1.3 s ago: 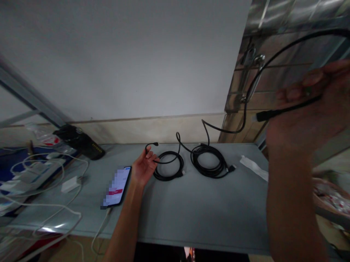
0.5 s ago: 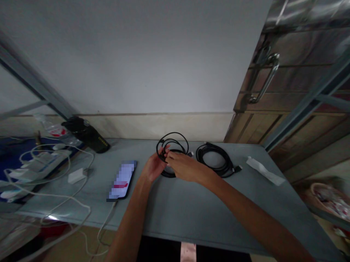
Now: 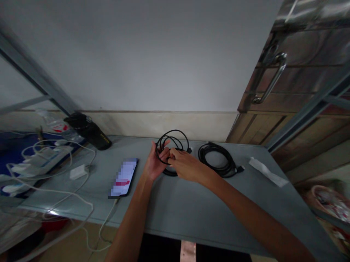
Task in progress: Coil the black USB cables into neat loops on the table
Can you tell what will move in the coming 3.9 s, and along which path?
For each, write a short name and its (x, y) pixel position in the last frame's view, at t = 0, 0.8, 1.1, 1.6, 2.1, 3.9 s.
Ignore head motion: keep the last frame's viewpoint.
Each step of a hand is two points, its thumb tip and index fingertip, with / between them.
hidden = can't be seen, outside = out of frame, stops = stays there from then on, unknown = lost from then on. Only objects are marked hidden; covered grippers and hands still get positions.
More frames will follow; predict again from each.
black USB cable: (172, 145) (175, 146) (182, 145) (185, 150) (191, 152) (175, 157)
left hand: (155, 140)/(168, 141) (138, 144)/(148, 154) (139, 145)/(147, 159) (156, 146)/(159, 149) (164, 144)/(170, 147) (157, 144)/(162, 144)
right hand: (171, 167)/(169, 164) (167, 164)/(163, 157) (168, 161)/(167, 160) (170, 163)/(166, 161) (164, 167)/(169, 158) (169, 174)/(171, 170)

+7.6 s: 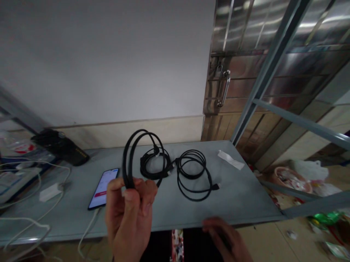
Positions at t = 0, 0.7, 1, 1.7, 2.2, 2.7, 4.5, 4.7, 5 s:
black USB cable: (141, 156) (196, 188) (194, 187) (171, 176) (164, 163) (164, 184) (171, 162) (170, 166) (174, 160)
left hand: (132, 189)/(138, 186) (192, 198)/(195, 202) (203, 208)/(203, 197) (175, 185)/(183, 196) (168, 180)/(182, 193) (155, 158)/(170, 158) (81, 181)/(91, 172) (64, 181)/(73, 175) (80, 180)/(90, 171)
right hand: (212, 229)/(205, 223) (196, 179)/(192, 179) (187, 166)/(184, 171) (195, 176)/(197, 166) (196, 184)/(195, 174) (194, 200)/(193, 207) (262, 164)/(252, 164) (305, 168)/(295, 169) (289, 169)/(283, 176)

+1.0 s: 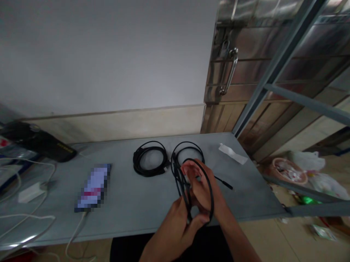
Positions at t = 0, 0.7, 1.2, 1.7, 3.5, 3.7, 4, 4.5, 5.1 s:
black USB cable: (192, 188) (167, 176) (156, 166) (156, 192) (163, 166) (160, 173) (166, 166) (170, 177) (170, 201)
left hand: (204, 214)/(204, 199) (170, 190)/(180, 201) (159, 196)/(179, 208) (140, 165)/(161, 163) (40, 194)/(57, 181) (12, 197)/(28, 187) (29, 199)/(52, 181) (151, 193)/(160, 178) (172, 252)/(190, 251)
right hand: (185, 165)/(182, 170) (194, 174)/(196, 163) (194, 182)/(194, 171) (193, 205)/(192, 213) (283, 167)/(265, 165) (349, 176)/(328, 175) (328, 178)/(312, 184) (191, 181)/(184, 188) (177, 181)/(171, 180)

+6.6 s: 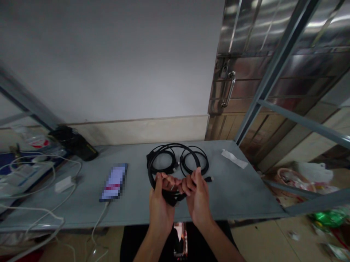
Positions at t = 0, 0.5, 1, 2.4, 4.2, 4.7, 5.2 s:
black USB cable: (174, 172) (172, 170) (171, 170) (157, 164) stops
left hand: (164, 173)/(167, 179) (169, 177)/(172, 179) (171, 180)/(175, 180) (150, 172)/(142, 166) (143, 175)/(142, 171) (204, 188)/(202, 169) (206, 187)/(206, 182)
right hand: (200, 168)/(193, 185) (177, 184)/(178, 185) (171, 188)/(174, 188) (185, 258)/(178, 259) unknown

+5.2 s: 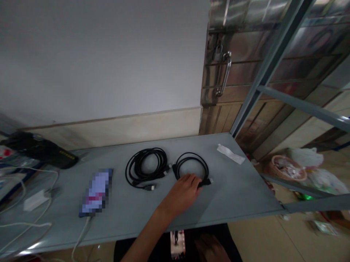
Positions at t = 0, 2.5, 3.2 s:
black USB cable: (191, 168) (191, 173) (157, 204)
left hand: (201, 190)/(201, 184) (116, 178)/(123, 170) (149, 190)/(162, 181)
right hand: (204, 250)/(195, 246) (288, 183)/(278, 180) (167, 210)/(158, 208)

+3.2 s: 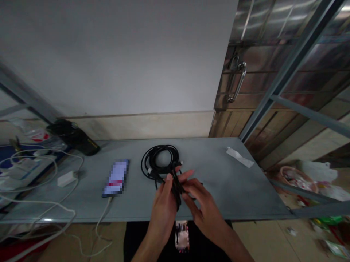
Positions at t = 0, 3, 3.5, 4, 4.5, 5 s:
black USB cable: (178, 188) (184, 171) (182, 172) (185, 171) (183, 171) (189, 168)
coiled black USB cable bundle: (164, 159) (184, 173) (182, 175) (185, 173) (183, 173) (189, 170)
left hand: (172, 174)/(180, 171) (181, 177)/(180, 172) (171, 168)/(171, 155) (172, 166)/(172, 156) (170, 165)/(169, 157) (176, 162)/(178, 158)
right hand: (185, 194)/(178, 191) (199, 235)/(189, 230) (191, 167)/(194, 158) (188, 170)/(194, 156) (173, 203)/(179, 181) (185, 195)/(188, 182)

